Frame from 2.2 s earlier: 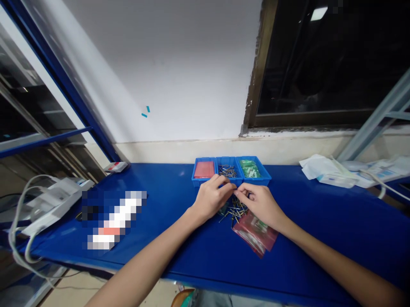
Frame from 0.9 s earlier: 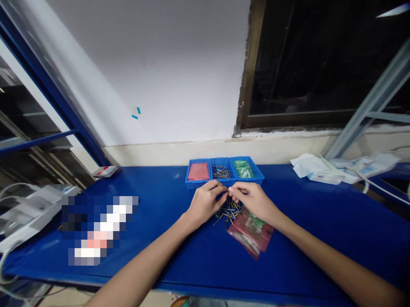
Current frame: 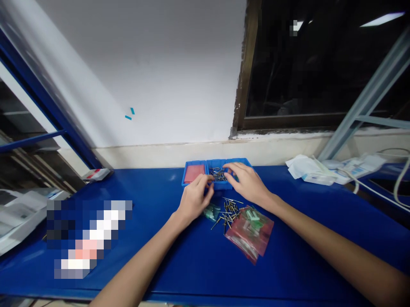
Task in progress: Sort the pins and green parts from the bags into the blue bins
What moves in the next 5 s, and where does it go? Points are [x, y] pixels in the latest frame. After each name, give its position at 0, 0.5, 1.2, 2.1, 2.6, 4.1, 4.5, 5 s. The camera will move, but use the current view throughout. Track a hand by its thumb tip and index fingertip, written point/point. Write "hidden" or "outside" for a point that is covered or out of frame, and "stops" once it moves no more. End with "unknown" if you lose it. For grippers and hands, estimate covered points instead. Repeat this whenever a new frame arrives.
left hand: [212, 184]/[214, 180] [220, 198]/[225, 196] [224, 200]/[226, 197] [218, 197]/[224, 195] [218, 198]/[225, 196] [225, 197]/[230, 191] [224, 197]/[229, 196] [225, 197]/[226, 197]
right hand: [227, 172]/[222, 168] [235, 193]/[233, 197] [239, 199]/[238, 201] [242, 199]/[240, 201] [244, 197]/[242, 199] [232, 195]/[233, 202] [231, 190]/[231, 196] [229, 195]/[230, 198]

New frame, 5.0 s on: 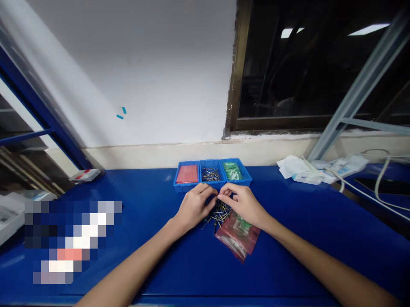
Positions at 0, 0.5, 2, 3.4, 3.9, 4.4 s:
left hand: [216, 197]/[217, 197] [216, 193]/[218, 192] [212, 197]/[216, 194] [215, 196]/[217, 193] [214, 194]/[218, 190] [215, 193]/[219, 187]

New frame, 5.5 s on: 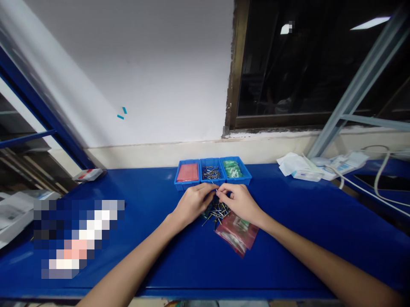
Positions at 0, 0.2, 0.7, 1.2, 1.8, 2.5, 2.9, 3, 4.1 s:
small metal pin: [217, 189] [216, 189] [211, 177] hidden hidden hidden hidden hidden hidden
left hand: [215, 193]/[220, 189] [214, 192]/[218, 190] [212, 187]/[213, 178] [202, 184]/[211, 182] [197, 194]/[211, 193] [211, 196]/[215, 194] [216, 196]/[214, 195] [215, 195]/[214, 194] [215, 190]/[216, 189]
right hand: [217, 192]/[218, 199] [215, 197]/[216, 191] [220, 181]/[219, 183] [223, 189]/[219, 184] [224, 195]/[221, 196] [225, 193]/[222, 194] [217, 191]/[216, 193] stops

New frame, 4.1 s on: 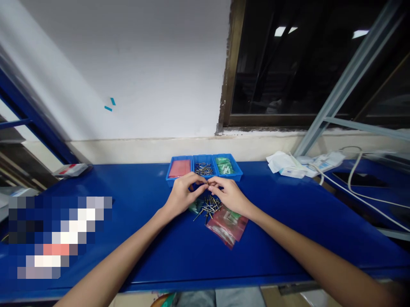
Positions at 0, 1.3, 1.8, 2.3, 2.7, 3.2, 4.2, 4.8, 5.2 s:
small metal pin: [208, 185] [208, 183] [200, 174] hidden hidden hidden hidden hidden hidden
left hand: [207, 185]/[207, 185] [206, 185]/[208, 181] [196, 181]/[201, 178] [205, 197]/[209, 197] [204, 194]/[205, 197] [206, 192]/[208, 195] [207, 192]/[209, 191] [209, 193]/[210, 194] [208, 191]/[213, 185]
right hand: [208, 186]/[206, 187] [212, 183]/[207, 185] [217, 180]/[213, 182] [217, 194]/[215, 200] [214, 195]/[213, 199] [213, 193]/[211, 196] [213, 191]/[212, 192] [214, 191]/[212, 193] [214, 188]/[212, 189]

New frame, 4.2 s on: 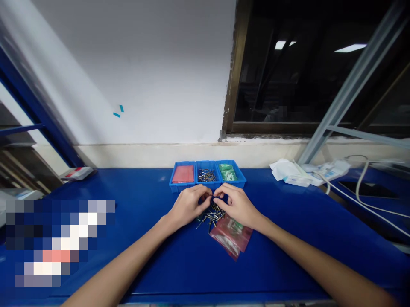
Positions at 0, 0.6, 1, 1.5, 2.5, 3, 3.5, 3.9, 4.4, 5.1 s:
small metal pin: [213, 197] [214, 197] [215, 192] [214, 197] [214, 196] [203, 177] hidden hidden hidden hidden
left hand: [210, 198]/[212, 198] [212, 200]/[213, 201] [211, 198]/[216, 192] [213, 197]/[213, 196] [214, 197]/[212, 198] [197, 184]/[202, 177] [207, 199]/[212, 197] [210, 204]/[214, 203] [212, 208]/[214, 205] [209, 204]/[210, 207]
right hand: [216, 198]/[215, 199] [217, 198]/[216, 200] [218, 195]/[216, 195] [215, 200]/[213, 204] [216, 196]/[213, 199] [214, 181]/[213, 176] [220, 201]/[220, 204] [218, 204]/[220, 205] stops

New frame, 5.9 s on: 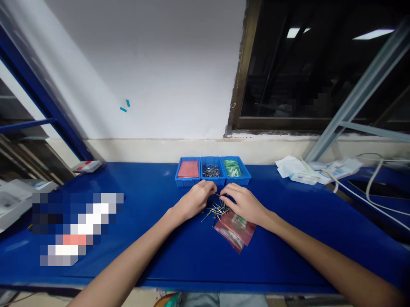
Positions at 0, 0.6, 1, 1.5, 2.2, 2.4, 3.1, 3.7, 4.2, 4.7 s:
left hand: [210, 191]/[216, 194] [216, 189]/[219, 189] [216, 188]/[219, 187] [217, 191]/[220, 189] [215, 189]/[221, 180] [217, 190]/[222, 181] [217, 190]/[221, 188] [218, 191]/[223, 187] [217, 193]/[221, 192] [219, 189]/[218, 189]
right hand: [222, 196]/[221, 198] [221, 188]/[219, 192] [223, 189]/[219, 189] [223, 188]/[220, 191] [222, 193]/[220, 195] [220, 193]/[218, 194] [222, 192]/[222, 200] [223, 191]/[222, 199] [222, 188]/[221, 195] [223, 189]/[220, 194]

